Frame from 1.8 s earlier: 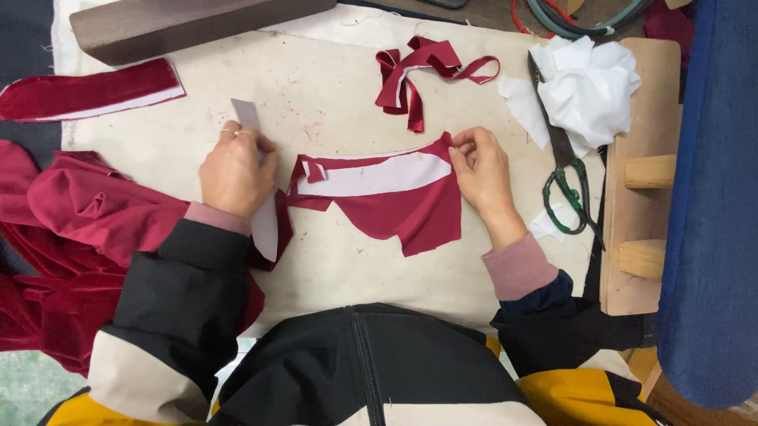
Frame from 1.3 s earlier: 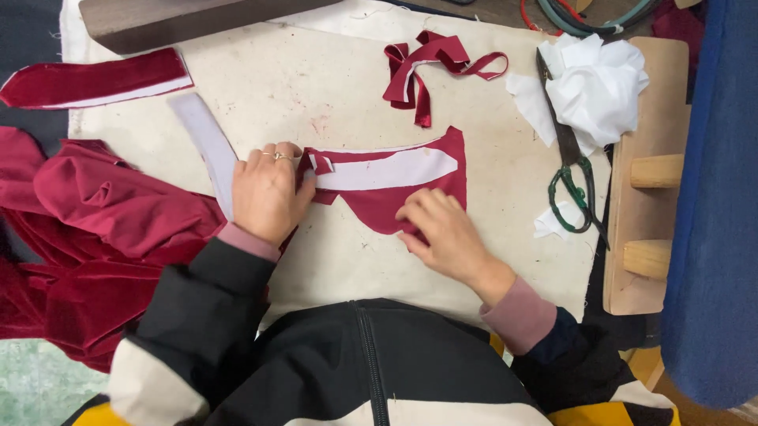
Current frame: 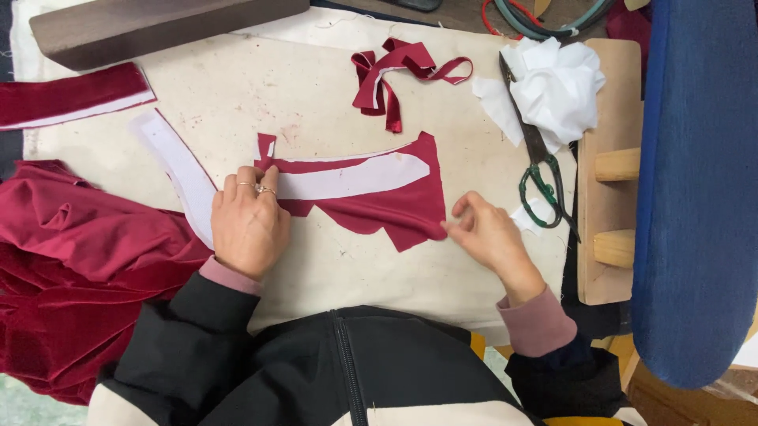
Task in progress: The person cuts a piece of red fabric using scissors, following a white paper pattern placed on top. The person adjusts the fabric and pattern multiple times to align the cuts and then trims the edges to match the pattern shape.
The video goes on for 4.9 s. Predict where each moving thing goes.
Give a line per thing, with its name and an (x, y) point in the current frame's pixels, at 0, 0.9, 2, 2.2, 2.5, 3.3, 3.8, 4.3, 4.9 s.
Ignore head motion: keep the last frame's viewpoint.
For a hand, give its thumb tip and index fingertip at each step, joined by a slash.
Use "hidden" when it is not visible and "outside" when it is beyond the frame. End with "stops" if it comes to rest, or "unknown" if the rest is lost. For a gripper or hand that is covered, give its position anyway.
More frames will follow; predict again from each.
dark red velvet strip with white backing: (182, 173) (182, 173) (355, 223) (374, 195) (360, 191) (348, 182) stops
left hand: (272, 212)/(272, 173) (326, 228)/(334, 200) (310, 236)/(309, 197) (326, 225)/(335, 210) (309, 208)/(308, 204) (284, 191)/(278, 193) stops
right hand: (446, 233)/(455, 218) (374, 216)/(371, 186) (385, 191)/(385, 184) (399, 180)/(404, 181) (402, 184)/(404, 180) (409, 175)/(412, 184) (405, 178)/(413, 182) (410, 173)/(417, 180) (415, 174)/(421, 179)

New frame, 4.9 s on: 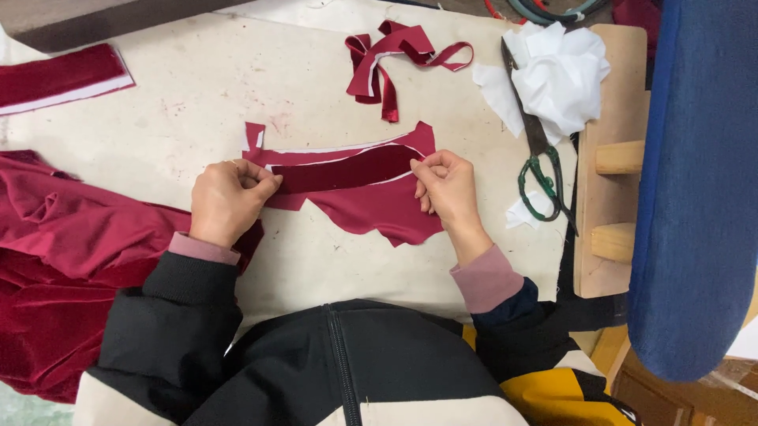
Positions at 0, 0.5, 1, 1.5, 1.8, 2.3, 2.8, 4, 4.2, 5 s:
left hand: (274, 182)/(271, 183) (274, 183)/(272, 184) (278, 183)/(270, 183) (272, 179)/(265, 180) (271, 178)/(265, 179) (277, 179)/(265, 176) (269, 173)/(256, 173) (280, 184)/(270, 184) stops
right hand: (412, 164)/(418, 169) (413, 163)/(418, 169) (414, 162)/(423, 163) (416, 161)/(426, 162) (415, 161)/(426, 162) (416, 161)/(426, 161) (516, 152)/(526, 147) (412, 166)/(419, 159) stops

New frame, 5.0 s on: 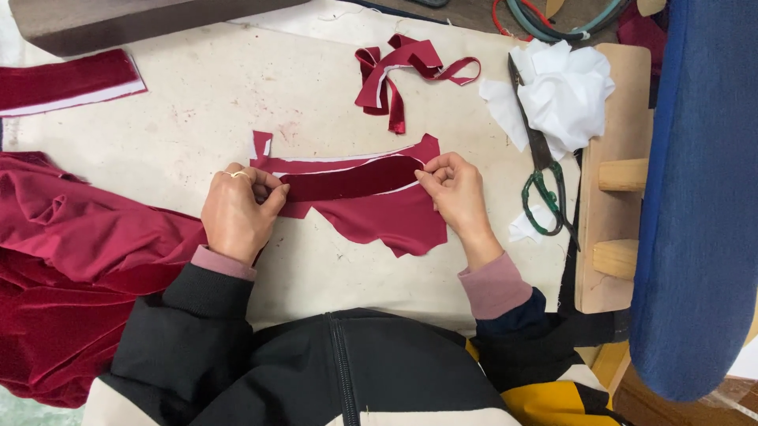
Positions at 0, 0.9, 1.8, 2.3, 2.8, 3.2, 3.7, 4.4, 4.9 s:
red fabric piece with white strip: (360, 208) (360, 208) (360, 208) (360, 208) (360, 208) (367, 206) (374, 204) stops
green-handled scissors: (540, 151) (540, 151) (548, 150) (565, 141) (530, 162) (567, 156) (576, 140) (548, 143) (546, 152)
left hand: (287, 192)/(278, 193) (288, 190)/(278, 193) (275, 183)/(276, 175) (270, 196)/(271, 181) (359, 258)/(366, 235) (427, 251)/(421, 229) (431, 242)/(424, 227) stops
right hand: (417, 177)/(425, 171) (421, 170)/(427, 170) (541, 194)/(553, 173) (558, 180)/(586, 140) (528, 177)/(530, 157) (574, 166)/(592, 151) (582, 151)/(601, 135) (556, 151)/(574, 141) (553, 158)/(576, 151)

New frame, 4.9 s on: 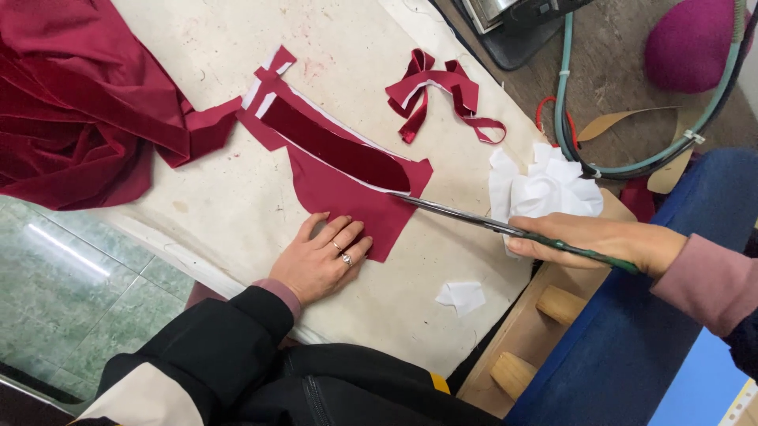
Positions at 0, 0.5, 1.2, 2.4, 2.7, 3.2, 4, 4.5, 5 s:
red fabric piece with white strip: (339, 185) (338, 185) (337, 186) (328, 178) (331, 180) (338, 185) (355, 189) (329, 182) (322, 180)
green-handled scissors: (507, 230) (491, 229) (477, 229) (446, 150) (450, 151) (446, 155) (476, 135) (468, 211) (498, 249)
left hand: (365, 257)/(369, 237) (363, 258)/(368, 238) (362, 259)/(367, 239) (374, 251)/(368, 241) (374, 240)/(366, 229) (263, 115)/(235, 93) (374, 212)/(382, 161) (386, 235)/(382, 230) (363, 230)/(356, 230)
right hand: (509, 249)/(531, 257) (488, 245)/(518, 253) (478, 249)/(487, 257) (432, 177)/(448, 166) (425, 170)/(444, 165) (424, 173)/(443, 169) (446, 146)/(462, 144) (464, 228)/(479, 232) (508, 273)/(501, 246)

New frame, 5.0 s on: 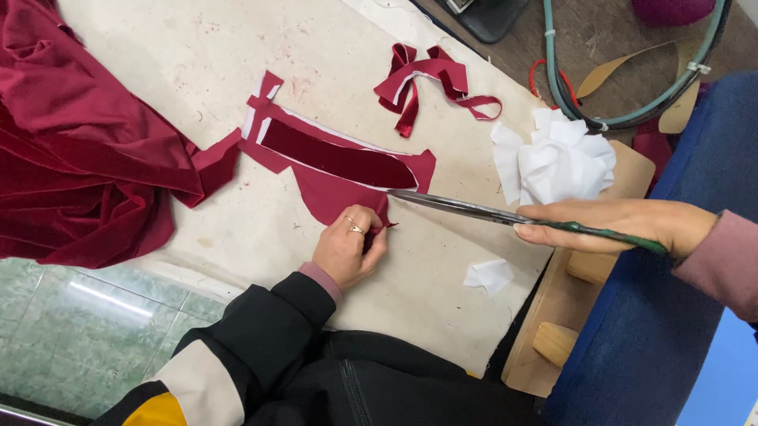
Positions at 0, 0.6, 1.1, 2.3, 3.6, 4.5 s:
red fabric piece with white strip: (334, 187) (334, 184) (335, 185) (334, 189) (331, 184) (303, 153)
dark red velvet strip with white backing: (338, 159) (338, 159) (338, 159) (338, 159) (334, 157) (299, 117)
green-handled scissors: (519, 219) (491, 215) (488, 218) (476, 150) (469, 192) (469, 192)
large crumpled red velvet cloth: (73, 151) (73, 151) (73, 151) outside outside outside
left hand: (382, 227)/(376, 228) (387, 227)/(379, 227) (385, 229)/(377, 228) (245, 160)/(220, 132) (263, 138)/(246, 113) (220, 78)/(206, 47)
right hand: (533, 241)/(521, 216) (488, 233)/(503, 243) (485, 235)/(509, 241) (448, 174)/(479, 165) (392, 185)/(410, 187) (366, 150)/(389, 133)

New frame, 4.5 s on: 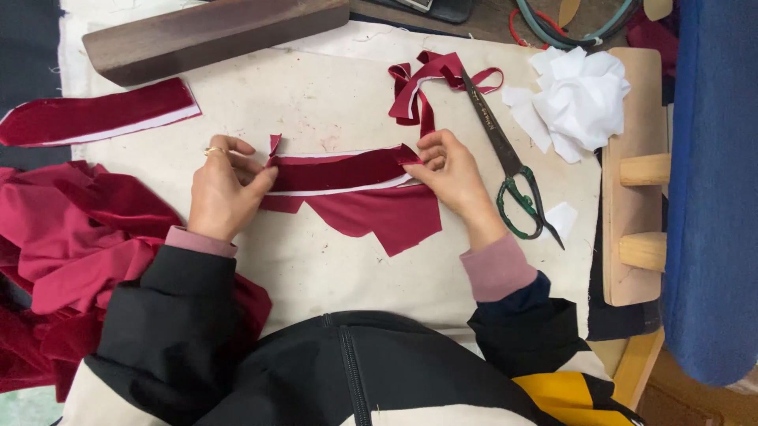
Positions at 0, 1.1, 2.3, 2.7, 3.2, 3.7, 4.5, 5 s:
left hand: (270, 175)/(249, 156) (272, 152)/(253, 151) (278, 177)/(250, 158) (262, 147)/(246, 140) (267, 159)/(266, 133) (216, 155)/(212, 139) (250, 145)/(227, 122) (273, 186)/(262, 186)
right hand: (410, 171)/(422, 148) (423, 171)/(426, 154) (426, 164)/(432, 158) (430, 158)/(423, 149) (405, 172)/(406, 156) (407, 172)/(408, 156) (410, 171)/(412, 160) (407, 173)/(414, 162)

